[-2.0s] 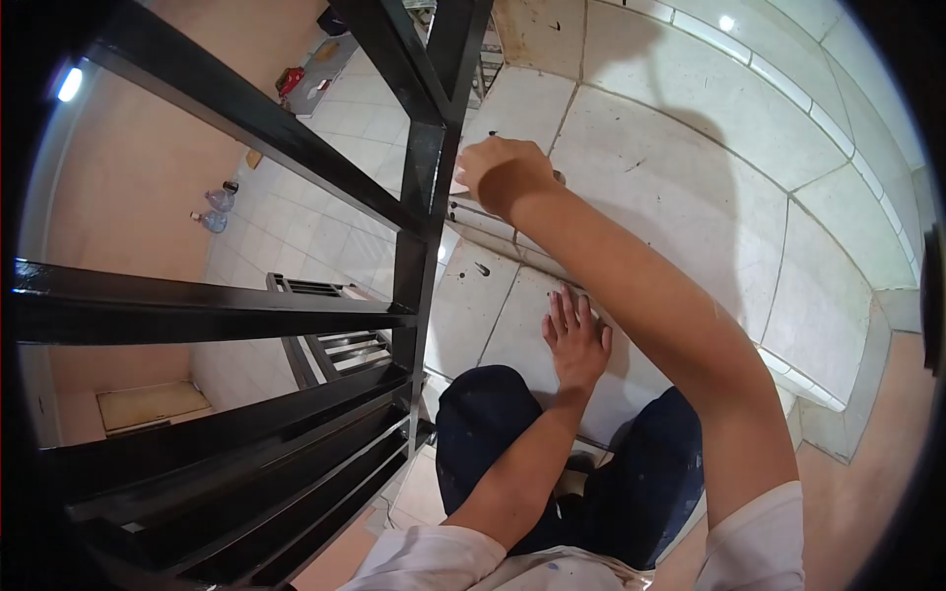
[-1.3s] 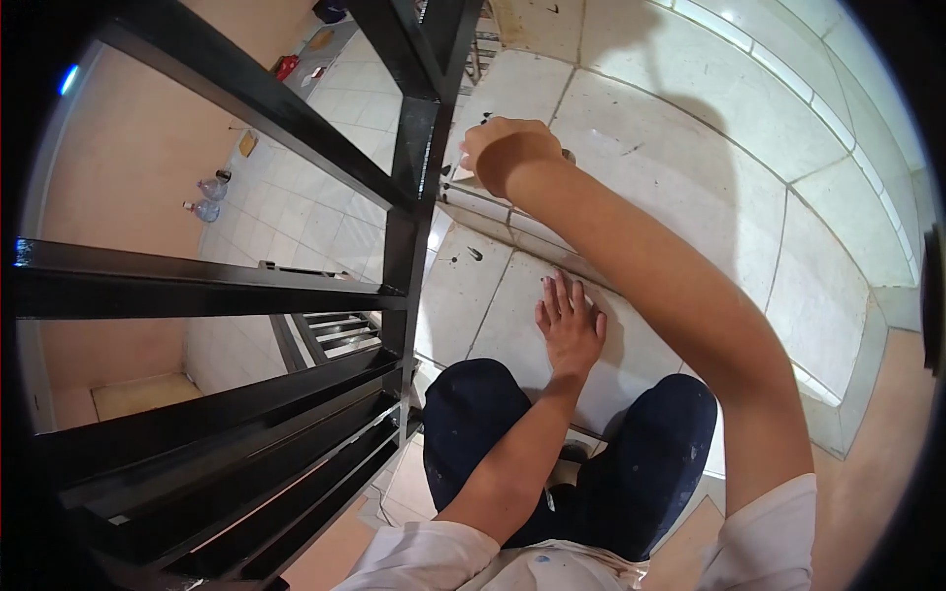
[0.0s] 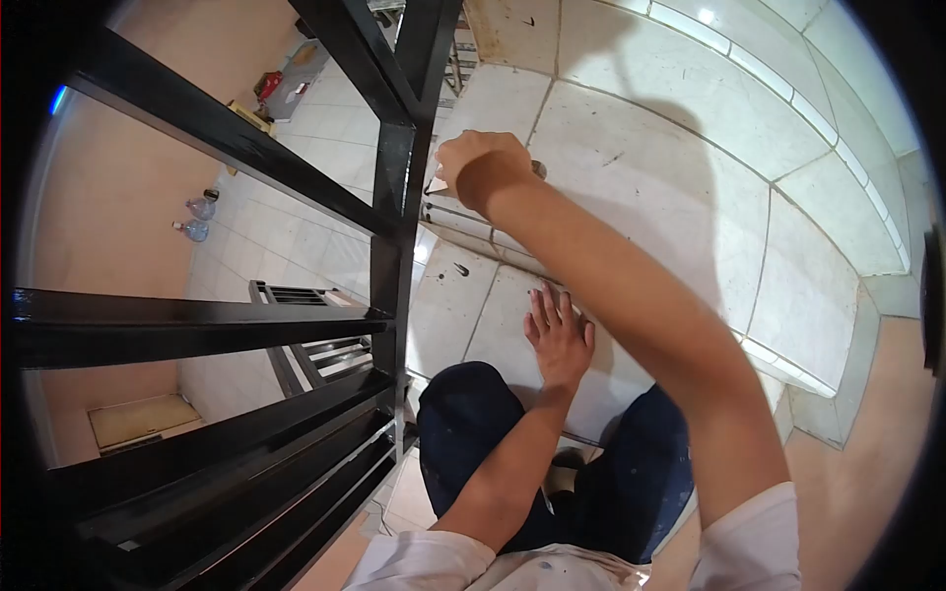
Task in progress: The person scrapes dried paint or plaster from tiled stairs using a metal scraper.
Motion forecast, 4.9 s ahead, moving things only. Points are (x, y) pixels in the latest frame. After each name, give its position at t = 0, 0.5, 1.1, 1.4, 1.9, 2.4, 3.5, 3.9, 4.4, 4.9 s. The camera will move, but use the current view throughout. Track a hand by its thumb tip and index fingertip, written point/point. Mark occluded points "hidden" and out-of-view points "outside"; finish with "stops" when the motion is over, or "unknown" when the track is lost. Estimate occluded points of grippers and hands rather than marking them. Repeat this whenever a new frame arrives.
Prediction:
metal scraper: (442, 185) (449, 192) (440, 188) (444, 185) (451, 188) (449, 187) (437, 186) (449, 189) (466, 184) (684, 341)
right hand: (445, 177)/(461, 174) (453, 180)/(469, 180) (448, 180)/(464, 176) (457, 177)/(470, 172) (457, 173)/(467, 172) (449, 177)/(466, 175) (450, 179)/(464, 179) (460, 176)/(466, 178) (470, 184)/(462, 162) (684, 349)/(706, 297)

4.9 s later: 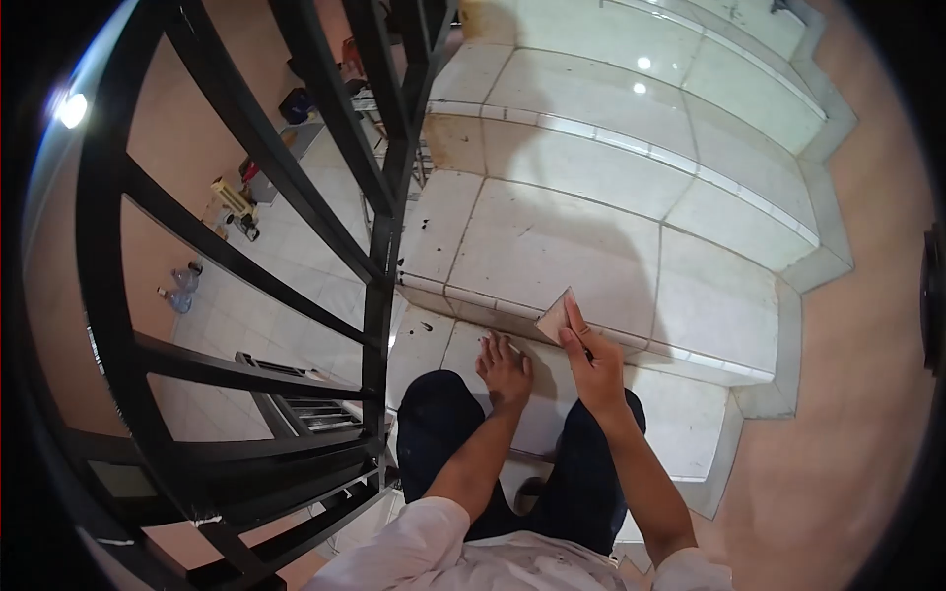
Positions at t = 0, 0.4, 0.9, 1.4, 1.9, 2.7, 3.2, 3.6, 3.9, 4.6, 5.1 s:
metal scraper: (563, 327) (594, 399) (591, 434) (613, 467) stops
left hand: (525, 353)/(506, 338) (560, 374)/(548, 345) (591, 388)/(589, 378) (516, 344)/(510, 352) (519, 340)/(510, 350) (539, 365)/(524, 368) (540, 372)/(537, 369) (535, 371)/(533, 365) (532, 372)/(530, 366) (525, 363)/(522, 356) (524, 361)/(524, 358)
right hand: (564, 332)/(572, 297) (612, 375)/(581, 392) (611, 414)/(580, 437) (632, 447)/(604, 452) unknown

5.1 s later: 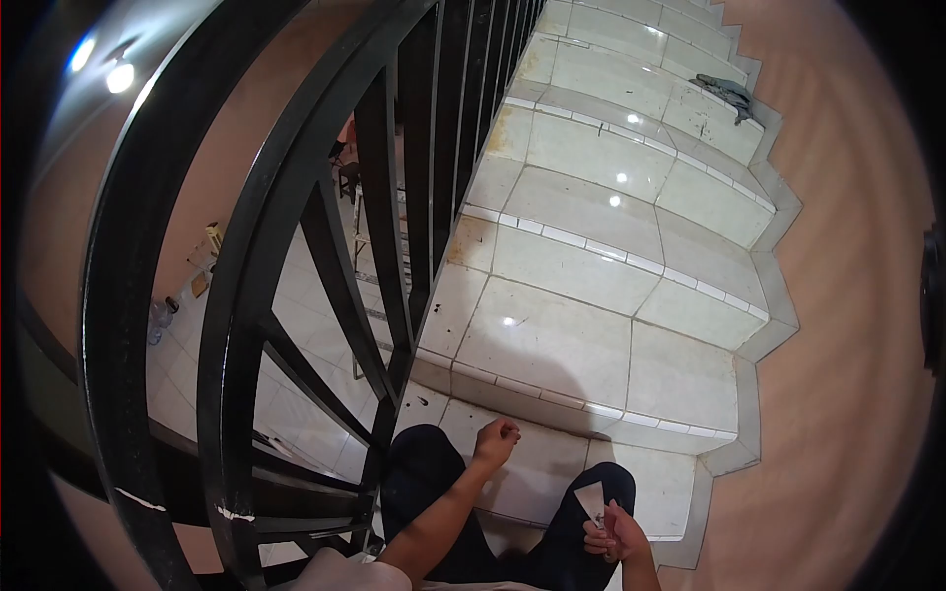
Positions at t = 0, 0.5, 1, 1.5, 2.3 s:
metal scraper: (596, 511) (583, 487) (570, 463) (477, 338) (475, 323)
left hand: (515, 431)/(515, 430) (521, 435)/(519, 432) (518, 445)/(513, 442) (507, 444)/(504, 430) (504, 447)/(507, 432)

